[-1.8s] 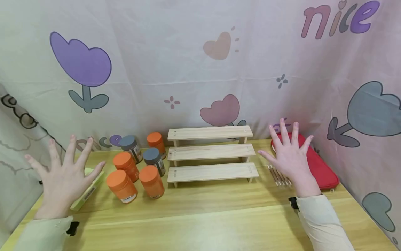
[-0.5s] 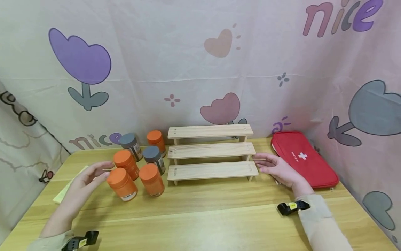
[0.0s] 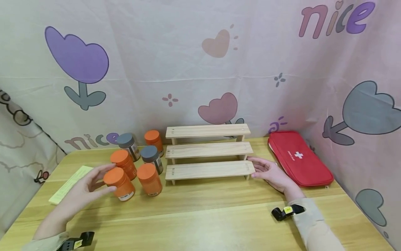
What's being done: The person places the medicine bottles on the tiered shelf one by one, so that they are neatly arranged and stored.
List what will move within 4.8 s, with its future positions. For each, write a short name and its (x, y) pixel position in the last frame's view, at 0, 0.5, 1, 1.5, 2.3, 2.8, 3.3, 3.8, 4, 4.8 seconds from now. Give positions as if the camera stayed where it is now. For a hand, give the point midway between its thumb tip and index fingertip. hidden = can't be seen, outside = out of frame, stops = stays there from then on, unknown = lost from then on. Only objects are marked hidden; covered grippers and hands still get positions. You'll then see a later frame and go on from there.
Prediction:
orange medicine bottle: (120, 184) (119, 184) (116, 164) (149, 142) (174, 122) (175, 120) stops
left hand: (108, 176) (108, 175) (103, 153) (140, 127) (166, 109) (167, 106) (157, 124) (149, 154) (147, 160) (148, 173)

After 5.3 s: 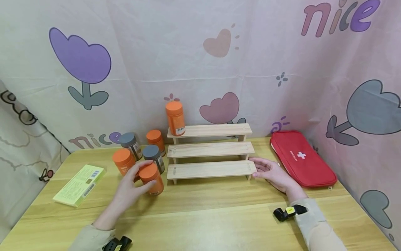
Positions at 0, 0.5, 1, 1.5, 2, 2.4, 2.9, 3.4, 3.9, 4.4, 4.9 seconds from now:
orange medicine bottle: (152, 179) (154, 179) (168, 168) (191, 151) (206, 131) (208, 120) (207, 119) stops
left hand: (148, 173) (150, 170) (165, 159) (190, 141) (205, 120) (208, 109) (206, 106) (202, 103) (195, 117) (178, 144) (153, 145)

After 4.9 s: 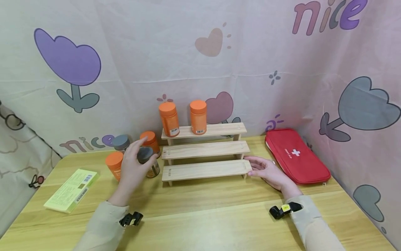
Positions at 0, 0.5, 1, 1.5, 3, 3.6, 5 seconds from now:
gray-capped medicine bottle: (148, 162) (149, 161) (149, 162) (148, 158) (223, 129) (231, 117) (231, 116)
left hand: (146, 147) (142, 152) (141, 153) (141, 149) (223, 118) (230, 103) (202, 131)

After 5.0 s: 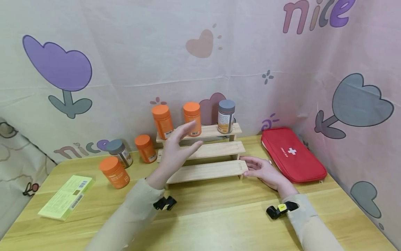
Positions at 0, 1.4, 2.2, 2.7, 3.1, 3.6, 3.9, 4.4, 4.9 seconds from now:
orange medicine bottle: (115, 172) (115, 172) (111, 173) (114, 163) (132, 150) (155, 146) (160, 144) stops
left hand: (195, 133) (101, 158) (104, 163) (109, 152) (128, 139) (151, 134) (156, 132) (156, 132) (145, 132)

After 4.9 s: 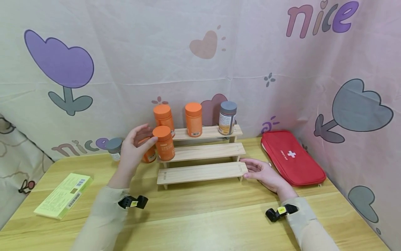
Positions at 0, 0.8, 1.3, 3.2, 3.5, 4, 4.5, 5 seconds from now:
gray-capped medicine bottle: (115, 149) (115, 149) (118, 153) (164, 167) (185, 163) (202, 152) (203, 143) (202, 141)
left hand: (146, 131) (106, 137) (108, 142) (157, 156) (180, 154) (198, 141) (200, 132) (199, 130)

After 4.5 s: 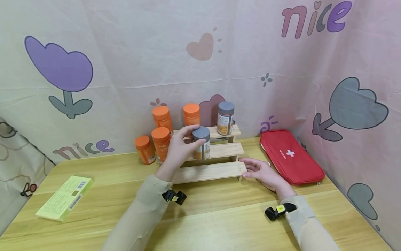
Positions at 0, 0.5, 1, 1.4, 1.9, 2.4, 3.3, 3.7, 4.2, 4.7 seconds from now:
orange medicine bottle: (145, 150) (145, 150) (145, 150) (145, 150) (145, 150) (145, 150) (138, 150) (122, 137) (118, 136) (190, 148)
left hand: (198, 133) (197, 130) (196, 131) (189, 133) (144, 122) (129, 133) (133, 139) (121, 126) (133, 122) (191, 137)

